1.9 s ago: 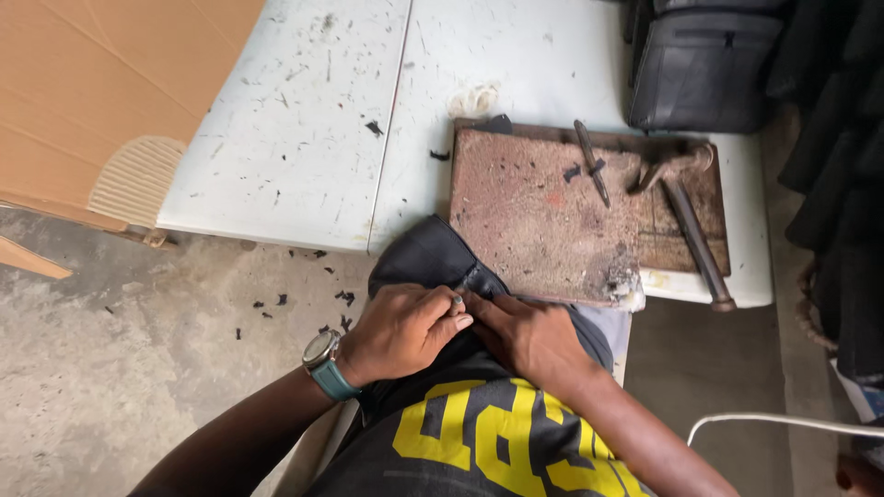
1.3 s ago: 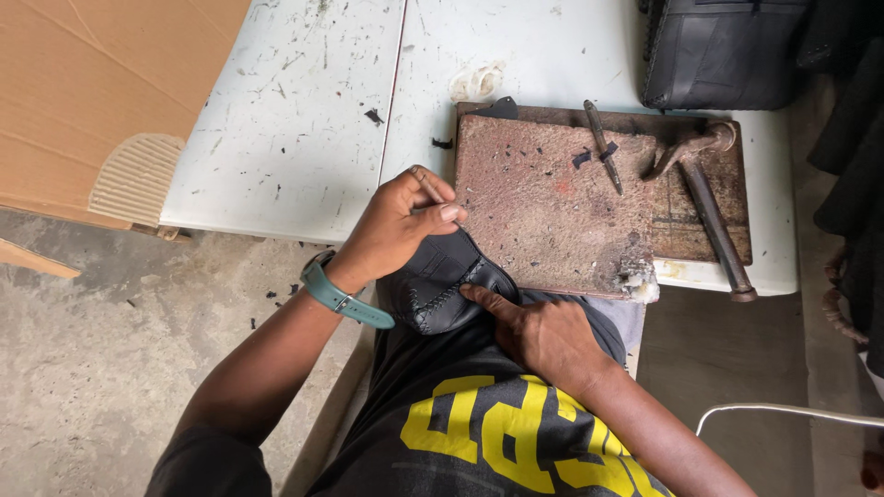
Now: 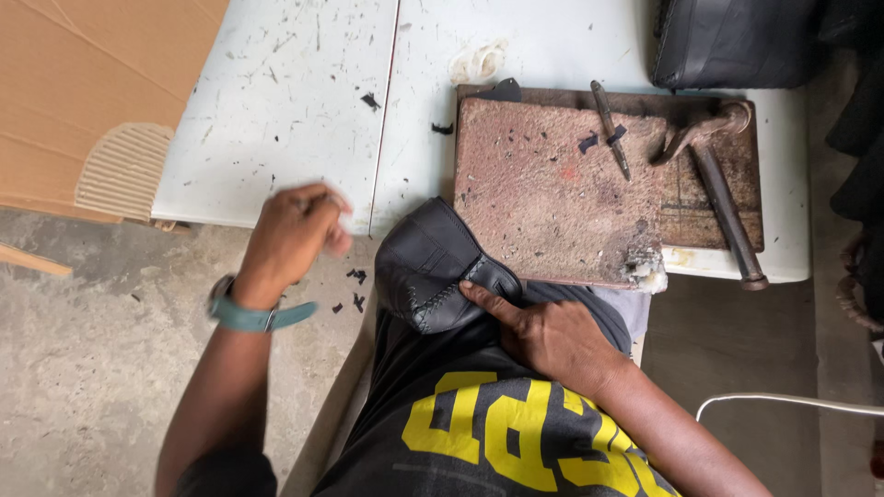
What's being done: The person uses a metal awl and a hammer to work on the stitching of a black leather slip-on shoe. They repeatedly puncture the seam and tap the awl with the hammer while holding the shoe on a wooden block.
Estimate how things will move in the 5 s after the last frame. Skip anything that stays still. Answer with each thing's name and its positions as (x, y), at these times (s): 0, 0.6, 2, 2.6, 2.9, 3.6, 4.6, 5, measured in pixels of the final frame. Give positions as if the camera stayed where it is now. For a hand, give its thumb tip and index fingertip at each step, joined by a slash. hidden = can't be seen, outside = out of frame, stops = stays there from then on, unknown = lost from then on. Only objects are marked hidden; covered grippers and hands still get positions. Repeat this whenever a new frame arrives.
black leather pouch with laced seam: (435, 269) (390, 321) (482, 139) (450, 152) (457, 145) (571, 91) (465, 184) (407, 310)
thin metal lacing needle: hidden hidden (373, 202) (340, 184) (342, 90) (502, 26) (337, 239) (363, 329)
left hand: (340, 198)/(348, 221) (360, 356)/(366, 314) (445, 163)/(402, 110) (409, 148)/(378, 116) (398, 90)/(383, 79) (585, 69)/(546, 0) (414, 230)/(359, 175) (404, 366)/(357, 343)
right hand: (504, 331)/(469, 280) (414, 339)/(396, 296) (561, 183)/(523, 145) (484, 180)/(482, 140) (513, 157)/(494, 138) (627, 148)/(589, 101) (506, 223)/(500, 162) (447, 316)/(409, 275)

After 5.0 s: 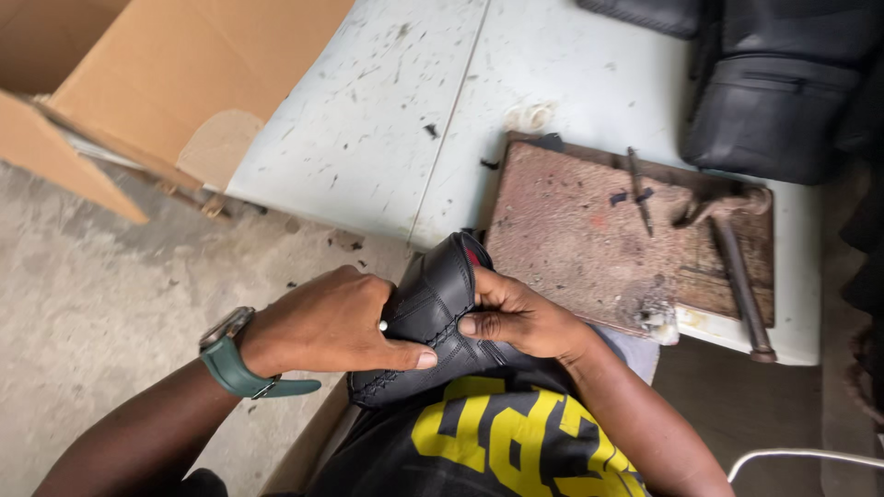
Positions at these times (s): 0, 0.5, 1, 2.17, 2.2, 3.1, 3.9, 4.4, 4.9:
black leather pouch with laced seam: (425, 318) (421, 302) (447, 238) (515, 114) (512, 110) (593, 150) (658, 284) (615, 210) (491, 110)
thin metal lacing needle: (383, 326) (372, 296) (357, 246) (510, 18) (508, 22) (647, 75) (609, 117) (590, 137) hidden
left hand: (415, 367)/(374, 340) (414, 325)/(377, 318) (403, 253)/(366, 209) (529, 80)/(507, 35) (525, 76)/(503, 30) (638, 126)/(650, 76) (592, 150)/(578, 126) (525, 233)/(531, 267) (442, 72)/(477, 70)
right hand: (462, 331)/(433, 287) (448, 314)/(444, 265) (474, 265)/(476, 216) (631, 213)/(634, 196) (634, 204)/(640, 188) (582, 227)/(621, 206) (750, 267)/(772, 222) (691, 179)/(695, 153) (536, 150)/(547, 142)

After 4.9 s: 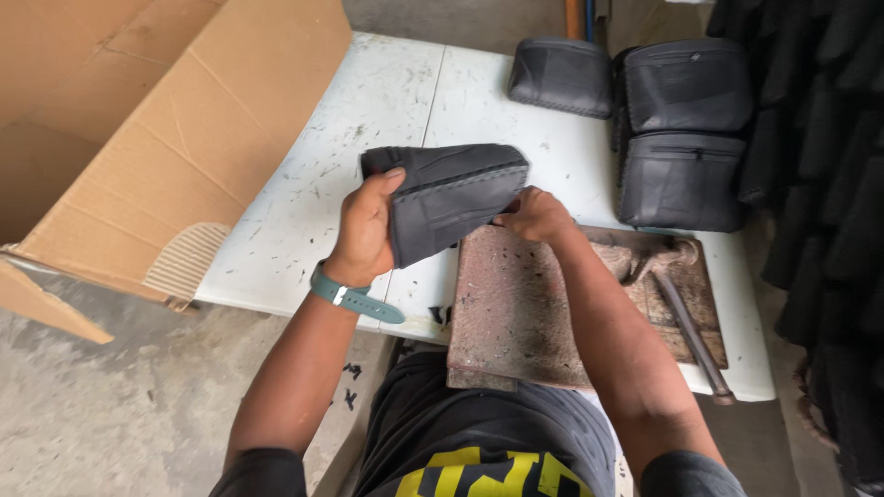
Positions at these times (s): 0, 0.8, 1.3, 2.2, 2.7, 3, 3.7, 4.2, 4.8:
black leather pouch with laced seam: (442, 196) (558, 257) (558, 262) (533, 269) (532, 269) (532, 265) (541, 250) (536, 242) (555, 229)
small black leather tab with holes: (508, 208) (589, 290) (520, 284) (488, 293) (496, 288) (495, 283) (506, 258) (497, 245) (518, 229)
pen-like pointed tool: (586, 248) (586, 248) (586, 248) (586, 248) (586, 248) (586, 248) (586, 248) (586, 248) (617, 276)
left hand: (394, 169)/(426, 164) (506, 247)/(524, 262) (526, 305)/(530, 294) (488, 305)/(488, 291) (496, 301)/(496, 288) (497, 292)/(495, 283) (505, 264)/(506, 254) (499, 252)/(501, 242) (518, 237)/(516, 223)
right hand: (492, 219)/(501, 210) (605, 302)/(609, 287) (539, 297)/(564, 280) (543, 285)/(593, 240) (544, 281)/(596, 238) (544, 273)/(595, 232) (556, 251)/(603, 215) (636, 232)/(659, 204) (603, 282)/(610, 271)

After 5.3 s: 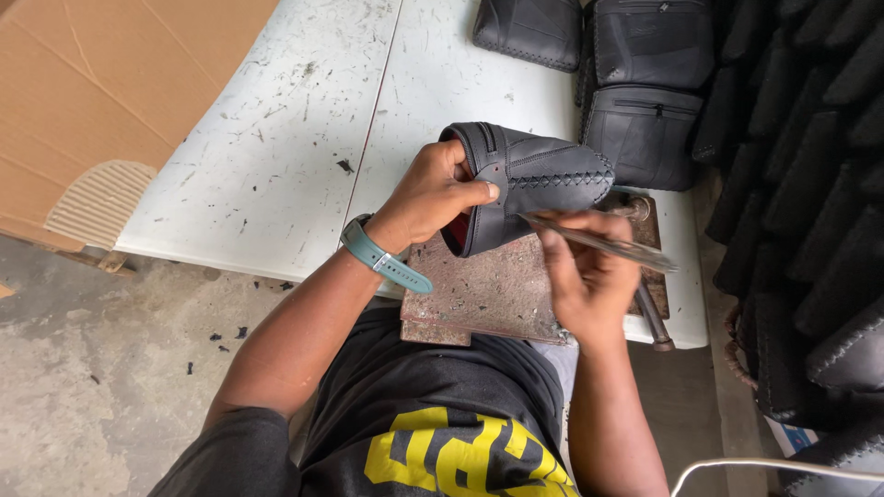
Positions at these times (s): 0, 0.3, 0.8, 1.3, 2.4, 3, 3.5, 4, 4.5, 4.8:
black leather pouch with laced seam: (525, 179) (541, 185) (544, 184) (534, 184) (402, 93) (410, 105) (383, 92) (442, 88) (443, 98) (453, 109)
small black leather tab with holes: (492, 185) (514, 191) (519, 186) (505, 184) (385, 87) (387, 94) (362, 76) (414, 77) (413, 90) (416, 96)
pen-like pointed tool: (597, 242) (585, 246) (603, 235) (647, 229) (431, 214) (490, 196) (493, 206) (468, 219) (481, 231) (600, 208)
left hand: (495, 191)/(490, 179) (514, 197)/(505, 188) (520, 195)/(514, 183) (507, 193)/(506, 176) (389, 98)/(378, 83) (391, 105)/(372, 100) (370, 84)/(351, 84) (414, 86)/(404, 88) (415, 99)/(404, 98) (417, 103)/(405, 102)
right hand: (550, 236)/(566, 228) (540, 231)/(559, 226) (570, 227)/(585, 219) (622, 224)/(612, 213) (412, 228)/(414, 220) (461, 203)/(456, 198) (461, 211)/(460, 209) (417, 203)/(434, 197) (439, 224)/(452, 220) (653, 234)/(555, 221)

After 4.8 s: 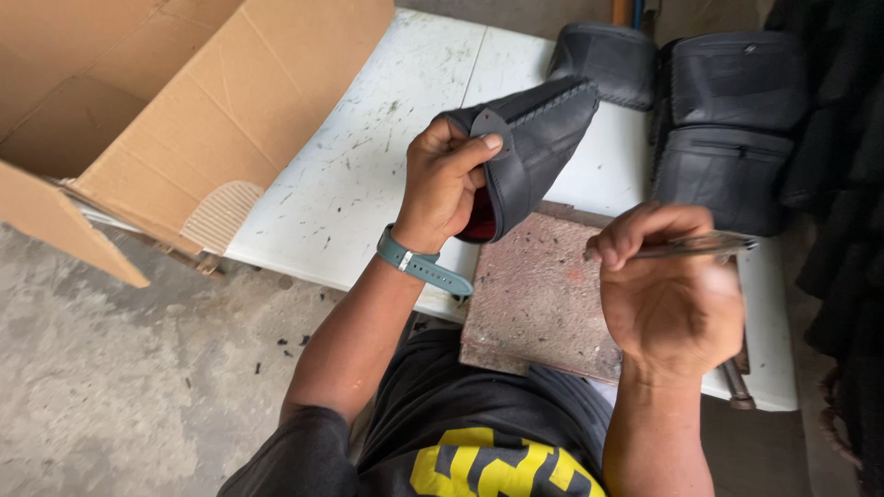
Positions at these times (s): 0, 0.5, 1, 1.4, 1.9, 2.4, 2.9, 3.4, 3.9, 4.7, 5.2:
black leather pouch with laced seam: (525, 145) (565, 160) (589, 169) (599, 173) (644, 185) (621, 198) (584, 197) (635, 186) (634, 174) (538, 177) (424, 129)
small black leather tab with holes: (490, 133) (529, 147) (547, 154) (560, 162) (593, 183) (575, 178) (552, 188) (581, 185) (582, 183) (507, 176) (385, 134)
pen-like pointed tool: (677, 248) (685, 267) (782, 322) (728, 302) (663, 301) (790, 317) (710, 270) (650, 290) (618, 301) (732, 301) (595, 236)
left hand: (491, 139)/(479, 138) (529, 154)/(519, 146) (543, 162)/(538, 154) (559, 169)/(549, 161) (587, 188)/(569, 192) (569, 188)/(547, 188) (551, 195)/(542, 186) (575, 193)/(556, 196) (575, 190)/(574, 186) (504, 183)/(505, 163) (388, 146)/(371, 129)
right hand: (734, 279)/(625, 258) (751, 252)/(658, 251) (771, 315)/(668, 277) outside/(719, 283) (587, 282)/(615, 273) (702, 273)/(745, 238) (836, 276)/(709, 262) (604, 280)/(611, 274) (556, 276)/(583, 280) (716, 310)/(682, 288) (630, 217)/(575, 244)

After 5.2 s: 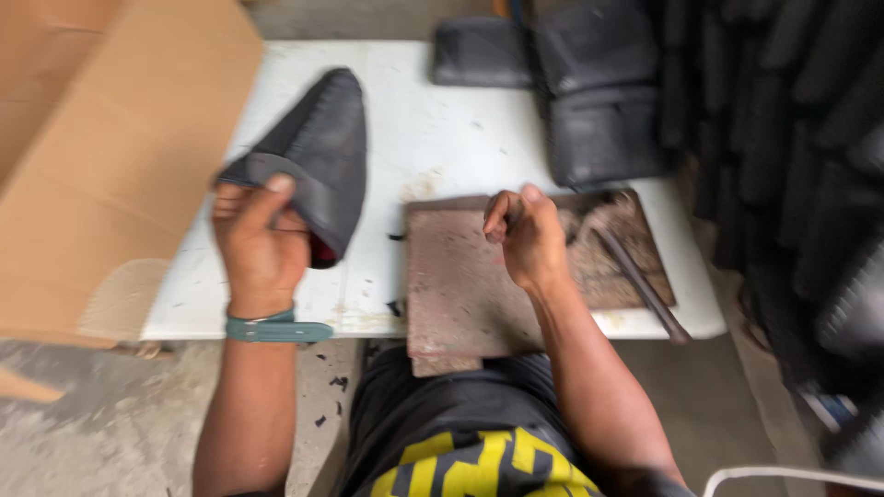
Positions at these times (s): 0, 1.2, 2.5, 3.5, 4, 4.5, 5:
black leather pouch with laced seam: (315, 159) (330, 183) (453, 171) (494, 122) (481, 135) (505, 147) (538, 134)
small black leather tab with holes: (276, 174) (301, 196) (428, 178) (448, 128) (437, 138) (476, 157) (506, 152)
pen-like pointed tool: (511, 217) (398, 247) (649, 212) (520, 286) (560, 242) (589, 244) (545, 287)
left hand: (283, 184)/(260, 172) (306, 202)/(286, 205) (426, 188)/(422, 167) (442, 134)/(444, 121) (438, 147)/(439, 130) (477, 164)/(474, 149) (507, 158)/(504, 147)
right hand: (534, 192)/(496, 229) (385, 267)/(381, 259) (709, 193)/(629, 219) (460, 278)/(480, 273) (540, 248)/(548, 233) (549, 244)/(570, 229) (492, 267)/(520, 263)

